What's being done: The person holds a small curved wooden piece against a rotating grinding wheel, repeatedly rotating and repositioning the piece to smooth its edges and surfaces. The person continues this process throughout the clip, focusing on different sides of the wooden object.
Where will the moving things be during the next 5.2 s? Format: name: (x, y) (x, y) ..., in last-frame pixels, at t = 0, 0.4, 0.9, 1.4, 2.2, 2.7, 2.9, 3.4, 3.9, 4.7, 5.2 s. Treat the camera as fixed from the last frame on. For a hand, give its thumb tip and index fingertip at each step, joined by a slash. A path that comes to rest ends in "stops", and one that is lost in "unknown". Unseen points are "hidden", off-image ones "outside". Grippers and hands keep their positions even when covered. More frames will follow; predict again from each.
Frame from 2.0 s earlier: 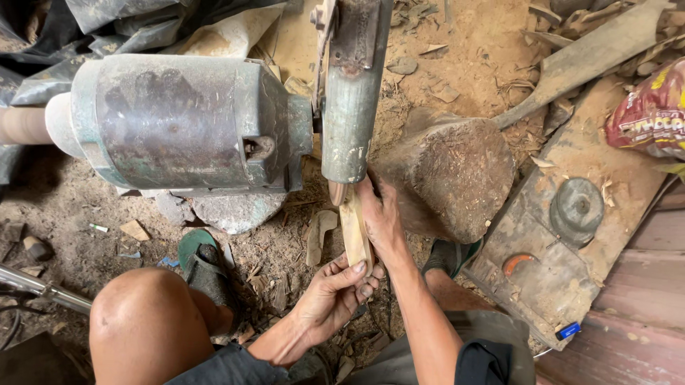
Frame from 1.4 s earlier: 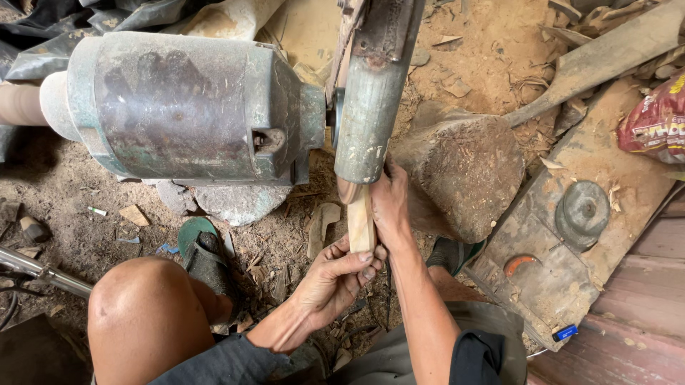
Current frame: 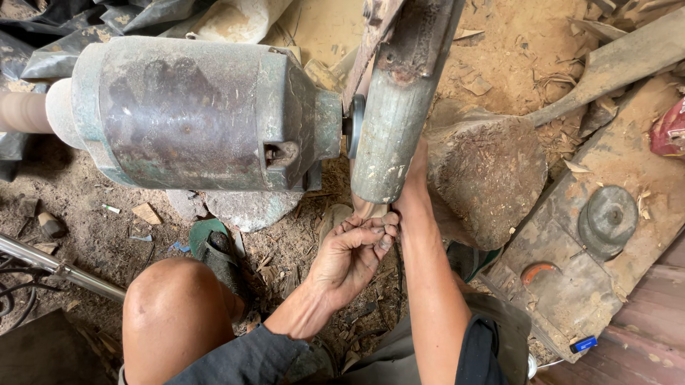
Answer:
curved pale wooden handle: (377, 210) (378, 208) (372, 208) (366, 209) (395, 252) (340, 294) (346, 295) (392, 225) (385, 196) (368, 211) (365, 212)
left hand: (378, 231)/(386, 213) (377, 226)/(384, 212) (376, 232)/(383, 213) (373, 244)/(380, 237) (360, 289)/(353, 276) (317, 271)/(327, 262) (338, 263)/(344, 265) (369, 271)/(347, 225) (365, 238)/(351, 209) (361, 231)/(348, 209) (358, 233)/(360, 220)
right hand: (398, 126)/(379, 139) (400, 118)/(379, 126) (396, 125)/(375, 144) (377, 153)/(380, 133) (428, 237)/(429, 209) (370, 289)/(356, 286) (347, 308)/(339, 266) (385, 242)/(398, 203) (385, 213)/(401, 164) (379, 204)/(393, 162) (374, 206)/(386, 164)

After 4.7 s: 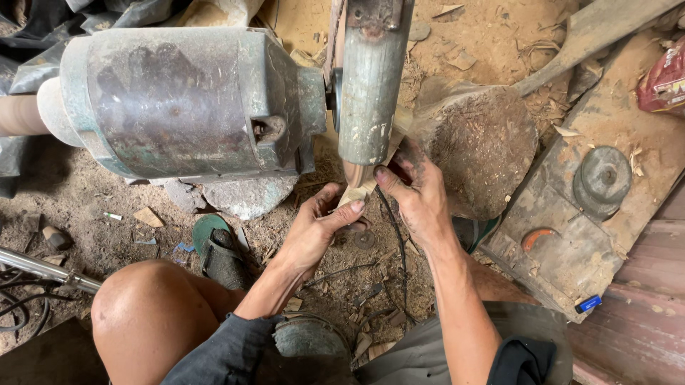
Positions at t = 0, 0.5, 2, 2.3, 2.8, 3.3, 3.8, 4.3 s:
curved pale wooden handle: (365, 185) (362, 186) (355, 200) (356, 208) (382, 204) (375, 198) stops
left hand: (360, 204)/(346, 188) (357, 206)/(359, 197) (345, 235)/(348, 230) (342, 251)/(344, 245) (351, 230)/(357, 218) (354, 210)/(362, 203) (356, 203)/(362, 197) (353, 204)/(362, 199)
right hand: (375, 175)/(386, 135) (371, 178)/(379, 138) (360, 207)/(363, 184) (361, 224)/(363, 190) (409, 178)/(409, 153) (410, 137)/(381, 128) (410, 133)/(396, 113) (408, 132)/(388, 117)

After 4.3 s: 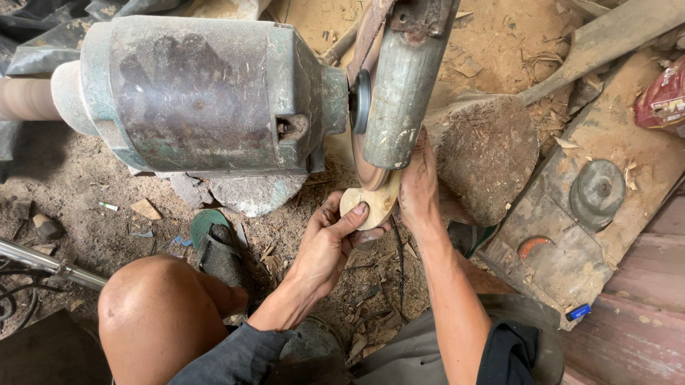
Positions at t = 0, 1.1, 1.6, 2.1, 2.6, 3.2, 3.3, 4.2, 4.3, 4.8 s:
curved pale wooden handle: (379, 200) (367, 207) (363, 217) (381, 210) (381, 197) (380, 201) (381, 200) (371, 207) (370, 208) (365, 218)
left hand: (361, 205)/(369, 199) (347, 223)/(352, 213) (342, 235)/(350, 226) (363, 232)/(367, 220) (365, 209)/(370, 197) (367, 208)/(371, 200) (366, 209)/(369, 200) (356, 223)/(361, 211) (354, 224)/(360, 212) (349, 241)/(353, 227)
right hand: (417, 134)/(396, 119) (407, 158)/(388, 140) (400, 168)/(374, 163) (422, 165)/(395, 144) (407, 140)/(393, 133) (408, 141)/(393, 134) (406, 141)/(389, 135) (397, 156)/(380, 156) (395, 163)/(382, 155) (399, 166)/(371, 161)

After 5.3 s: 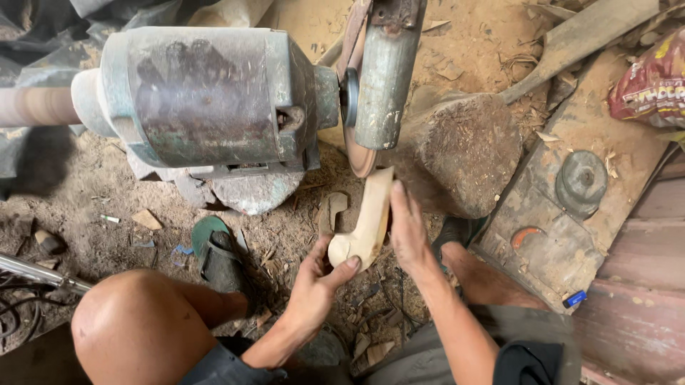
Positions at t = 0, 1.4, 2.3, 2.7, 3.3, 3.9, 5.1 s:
curved pale wooden handle: (369, 220) (403, 175) (375, 202) (369, 191) (392, 183) (404, 170) (404, 163)
left hand: (356, 260)/(351, 238) (383, 215)/(384, 198) (380, 218)/(367, 239) (372, 206)/(359, 225) (405, 203)/(403, 203) (436, 180)/(412, 171) (446, 158)/(426, 150)
right hand: (399, 184)/(373, 184) (422, 188)/(411, 169) (402, 186)/(393, 168) (395, 180)/(384, 164) (399, 155)/(381, 141) (391, 141)/(373, 135) (389, 158)/(374, 143)

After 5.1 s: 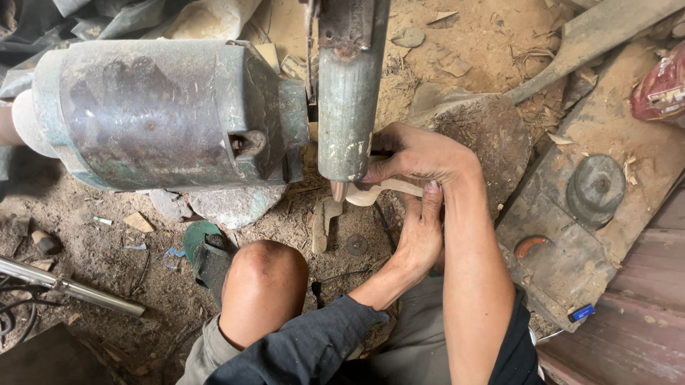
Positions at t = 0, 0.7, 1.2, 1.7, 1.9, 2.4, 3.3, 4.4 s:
curved pale wooden handle: (387, 186) (384, 194) (382, 214) (379, 230) (375, 203) (364, 190) (366, 184) (367, 219)
left hand: (432, 184)/(417, 168) (420, 210)/(412, 199) (388, 262)/(374, 232) (370, 285)/(370, 237) (378, 240)/(354, 211) (378, 205)/(383, 202) (414, 204)/(409, 191) (367, 264)/(346, 230)
right hand: (368, 184)/(355, 163) (363, 174)/(356, 157) (389, 198)/(400, 176) (389, 252)/(399, 201) (378, 224)/(399, 186) (355, 210)/(366, 176) (366, 200)/(365, 166) (399, 228)/(394, 192)

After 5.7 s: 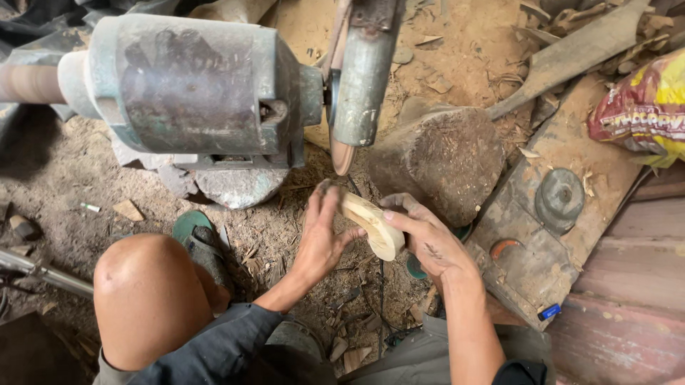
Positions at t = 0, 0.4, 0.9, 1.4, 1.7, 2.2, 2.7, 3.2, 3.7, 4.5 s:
curved pale wooden handle: (370, 221) (378, 194) (364, 208) (361, 206) (362, 206) (360, 201) (361, 189) stops
left hand: (363, 231)/(339, 184) (379, 245)/(362, 211) (377, 260)/(372, 229) (374, 253)/(371, 227) (373, 244)/(371, 221) (372, 242)/(369, 221) (369, 215)/(365, 198) stops
right hand: (391, 217)/(384, 208) (382, 220)/(387, 165) (379, 175)/(368, 161) (375, 167)/(362, 155) (372, 160)/(365, 145) (369, 159)/(364, 144) (369, 137)/(361, 133) (368, 134)/(363, 123) (375, 127)/(362, 132) (369, 132)/(360, 129)

